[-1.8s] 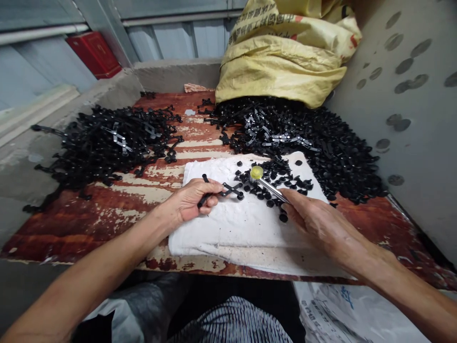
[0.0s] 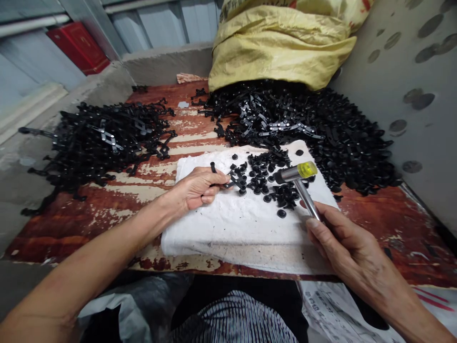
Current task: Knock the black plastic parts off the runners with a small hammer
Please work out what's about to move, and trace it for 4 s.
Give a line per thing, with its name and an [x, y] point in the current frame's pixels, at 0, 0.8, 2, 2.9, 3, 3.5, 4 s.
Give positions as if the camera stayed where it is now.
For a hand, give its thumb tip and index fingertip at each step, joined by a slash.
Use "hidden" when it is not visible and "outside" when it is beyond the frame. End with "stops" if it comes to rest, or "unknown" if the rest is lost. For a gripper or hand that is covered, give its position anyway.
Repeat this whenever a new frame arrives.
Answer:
small hammer with yellow tip: [308, 202] [299, 200] [262, 187] [283, 184] [300, 189] [311, 196] [311, 197]
black plastic cross-linked runner: [226, 183] [227, 184] [226, 185] [224, 204] [227, 205] [235, 201] [237, 202]
left hand: [231, 181]/[226, 179] [229, 180]/[224, 176] [230, 180]/[227, 181] [220, 197]/[228, 194] [228, 194]/[233, 196] [240, 189]/[233, 199] [241, 189]/[235, 200]
right hand: [306, 218]/[296, 212] [305, 218]/[292, 200] [288, 209]/[263, 178] [290, 199]/[277, 173] [302, 202]/[293, 177] [310, 207]/[307, 186] [309, 208]/[303, 186]

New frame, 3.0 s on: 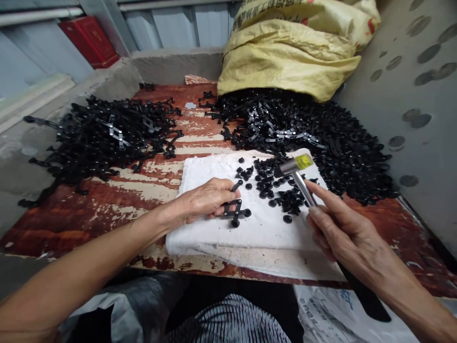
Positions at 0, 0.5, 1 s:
small hammer with yellow tip: [307, 195] [317, 203] [317, 204]
black plastic cross-linked runner: [235, 207] [243, 204] [245, 204]
left hand: [236, 196]/[241, 199] [247, 192]/[241, 201] [249, 191]/[244, 202]
right hand: [310, 208]/[300, 183] [318, 213]/[312, 193] [317, 214]/[309, 193]

